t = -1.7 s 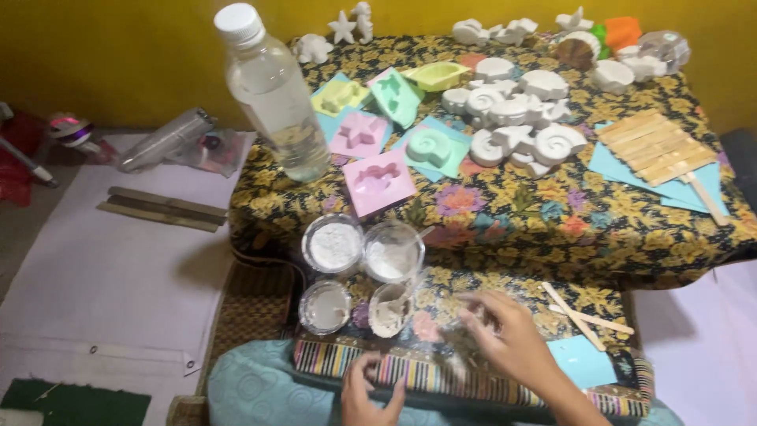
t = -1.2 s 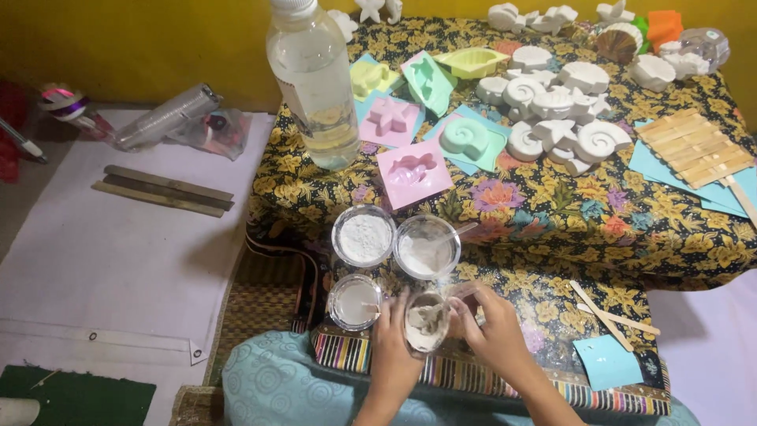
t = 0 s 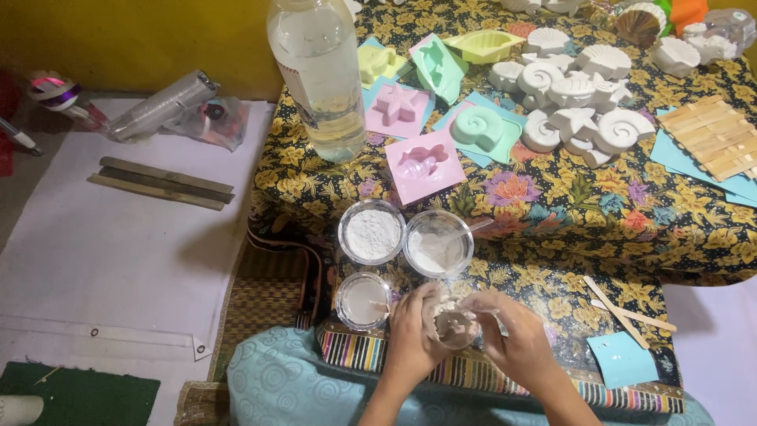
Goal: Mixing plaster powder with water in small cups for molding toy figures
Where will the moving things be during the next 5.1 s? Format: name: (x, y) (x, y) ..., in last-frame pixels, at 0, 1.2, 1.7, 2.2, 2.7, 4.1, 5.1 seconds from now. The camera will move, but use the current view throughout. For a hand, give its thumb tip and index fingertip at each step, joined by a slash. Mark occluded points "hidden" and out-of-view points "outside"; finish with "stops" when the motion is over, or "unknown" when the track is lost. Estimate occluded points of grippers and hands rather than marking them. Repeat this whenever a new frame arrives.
small clear cup of plaster paste: (453, 324) (448, 307) (431, 312) hidden hidden (444, 322) (444, 322)
clear plastic spoon with plaster residue: (468, 315) (475, 307) (428, 315) hidden hidden (432, 295) (430, 295)
short wooden stirring stick: (380, 304) (380, 304) (380, 304) (362, 292) (346, 303) (451, 311) (450, 311)
left hand: (468, 346)/(431, 285) (475, 335)/(425, 273) (444, 341)/(442, 320) (441, 338)/(450, 327) (432, 329)/(440, 316) (432, 312)/(438, 300) (425, 317)/(430, 302)
right hand: (477, 316)/(470, 304) (492, 315)/(488, 300) (431, 343)/(424, 331) (379, 301)/(376, 299) (348, 306)/(343, 301) (465, 321)/(461, 309) (464, 328)/(460, 310)

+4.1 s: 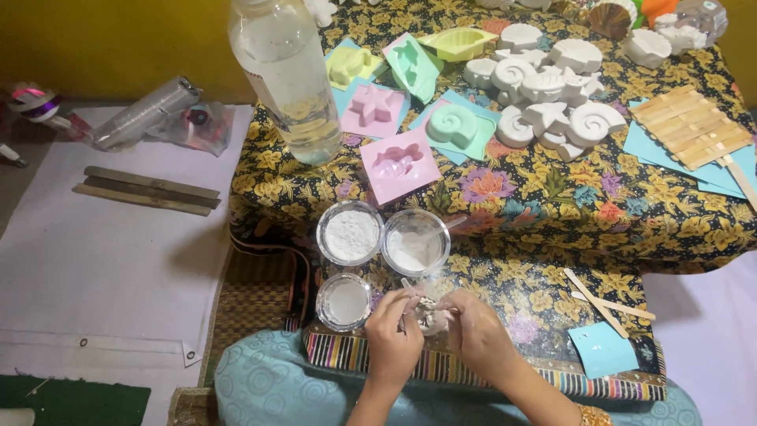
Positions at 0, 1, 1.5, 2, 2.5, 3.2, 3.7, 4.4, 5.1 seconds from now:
clear plastic spoon with plaster residue: (412, 291) (410, 289) (411, 293) (409, 299) (426, 375) (425, 379) (425, 374) (426, 370) (424, 345)
short wooden stirring stick: (433, 306) (431, 306) (427, 305) (461, 326) (448, 341) (424, 334) (442, 341) (445, 330) (466, 326)
left hand: (414, 308)/(419, 296) (407, 313)/(411, 298) (410, 311)/(417, 300) (416, 308)/(421, 306) (426, 357)/(432, 349) (426, 355)/(431, 355) (427, 348)/(432, 350) (427, 344)/(431, 346) (421, 350)/(426, 337)
right hand: (447, 316)/(442, 304) (446, 323)/(441, 305) (444, 324)/(433, 304) (483, 345)/(479, 327) (464, 344)/(464, 336) (444, 333)/(430, 324) (461, 348)/(454, 337) (456, 339)/(456, 317) (494, 354)/(505, 341)

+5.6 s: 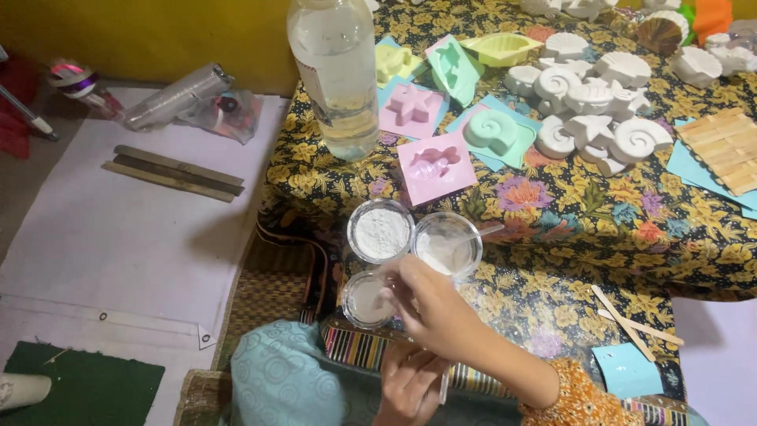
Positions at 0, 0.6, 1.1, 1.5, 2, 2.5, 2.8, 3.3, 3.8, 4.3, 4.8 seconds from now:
small clear cup of plaster paste: (442, 323) (442, 323) (445, 321) (448, 319) (448, 312) (450, 307) (451, 310) (447, 306) (446, 314) stops
clear plastic spoon with plaster residue: (445, 381) (493, 318) (388, 290) (388, 277) stops
clear plastic spoon: (475, 234) (475, 234) (475, 234) (461, 237) (457, 239) (458, 240) (471, 241) (500, 256) (475, 336) (455, 250) (477, 245)
left hand: (445, 373)/(451, 357) (466, 361)/(405, 322) (438, 302)/(434, 286) (463, 339)/(436, 300) (453, 340)/(427, 286) (454, 343)/(424, 278) (464, 331)/(431, 282) (465, 325)/(413, 283) (461, 333)/(429, 282) (449, 341)/(422, 282) (461, 332)/(423, 280)
right hand: (381, 294)/(377, 275) (503, 318)/(493, 313) (382, 301)/(381, 259) (463, 246)/(460, 224) (467, 247)/(461, 232) (465, 231)/(458, 242) (502, 224)/(488, 236) (538, 239)/(523, 249) (492, 344)/(479, 340) (462, 253)/(454, 247) (505, 233)/(488, 239)

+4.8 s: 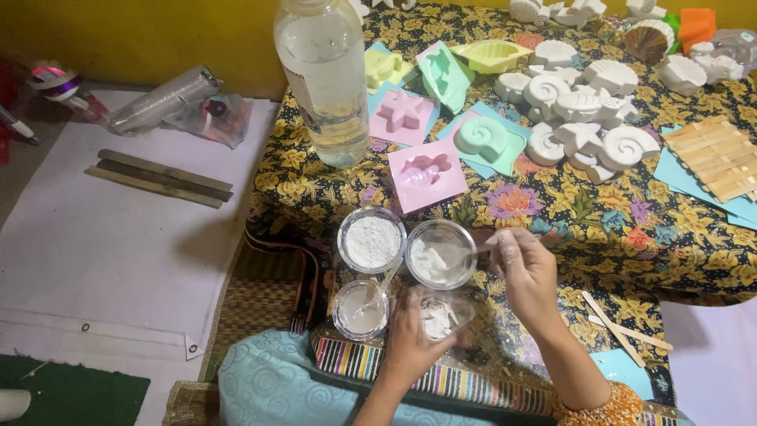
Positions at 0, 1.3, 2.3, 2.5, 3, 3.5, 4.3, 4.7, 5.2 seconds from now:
clear plastic water bottle: (324, 84) (324, 84) (324, 84) (324, 84) (324, 84) (324, 84) (324, 84) (324, 84) (360, 41)
white bottle cap: hidden outside outside outside outside outside outside outside (521, 131)
clear plastic spoon: (474, 251) (523, 259) (474, 256) stops
left hand: (457, 337)/(418, 284) (444, 337)/(427, 296) (433, 329)/(425, 301) (433, 327)/(424, 304) (433, 326)/(438, 313) (458, 342)/(415, 292) (463, 334)/(434, 288) (477, 339)/(444, 298) (474, 333)/(441, 300)
right hand: (503, 239)/(486, 245) (545, 251)/(530, 257) (464, 324)/(455, 314) (461, 321)/(453, 312) (461, 320)/(450, 310) (452, 343)/(454, 292) (462, 353)/(457, 285) (364, 159)/(412, 29) (321, 91)/(382, 5)

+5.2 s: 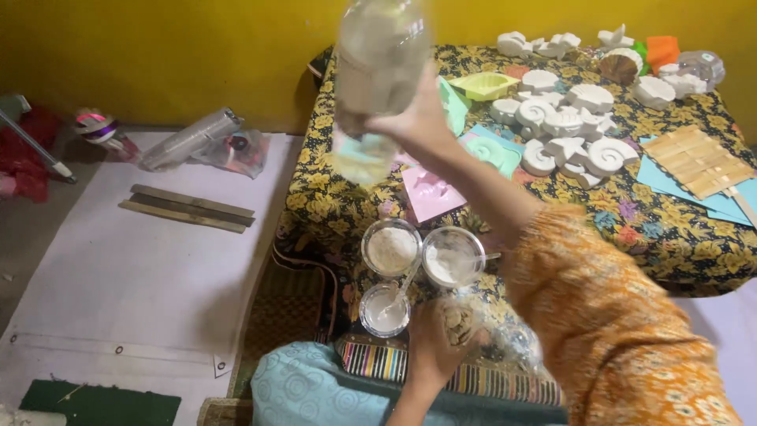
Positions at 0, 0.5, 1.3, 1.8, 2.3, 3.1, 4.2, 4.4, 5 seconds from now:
clear plastic water bottle: (376, 83) (674, 352) (574, 376) (569, 385) (554, 375) (551, 381) (524, 352) (510, 291) (370, 123)
white bottle cap: (516, 150) (756, 299) (606, 338) (421, 384) (416, 374) (430, 374) (507, 291) (496, 213) (356, 47)
left hand: (487, 335)/(453, 306) (501, 388)/(497, 354) (643, 355)/(613, 288) (433, 387)/(431, 369) (429, 373)/(420, 361) (438, 384)/(431, 356) (521, 332)/(505, 260) (496, 257)/(502, 192) (361, 59)/(374, 27)
right hand: (345, 123)/(391, 52) (632, 230)/(662, 151) (538, 388)/(552, 297) outside/(556, 352) outside/(541, 346) outside/(543, 352) (519, 408)/(501, 306) (503, 351)/(490, 228) (347, 161)/(372, 77)

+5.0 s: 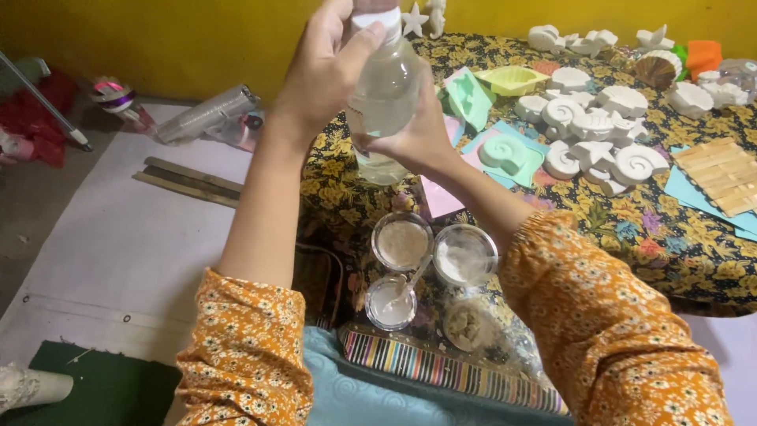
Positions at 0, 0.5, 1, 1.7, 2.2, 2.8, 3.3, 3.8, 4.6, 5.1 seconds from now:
clear plastic spoon with plaster residue: (412, 282) (412, 282) (413, 268) (391, 284) (386, 316) stops
short wooden stirring stick: hidden hidden hidden hidden (416, 289) (467, 331) stops
left hand: (379, 30)/outside (379, 33)/outside (380, 33)/outside (401, 322)/(363, 284) (418, 321)/(355, 285) (484, 349)/(452, 297) (475, 356)/(451, 304) (477, 361)/(454, 306) (467, 358)/(449, 304) (468, 353)/(449, 306)
right hand: (356, 139)/(389, 53) (354, 137)/(379, 59) (435, 261)/(434, 248) (415, 290)/(409, 280) (427, 292)/(424, 286) (476, 344)/(467, 328) (491, 326)/(482, 324) (486, 328)/(475, 322) (492, 331)/(477, 319) (477, 326)/(477, 324)

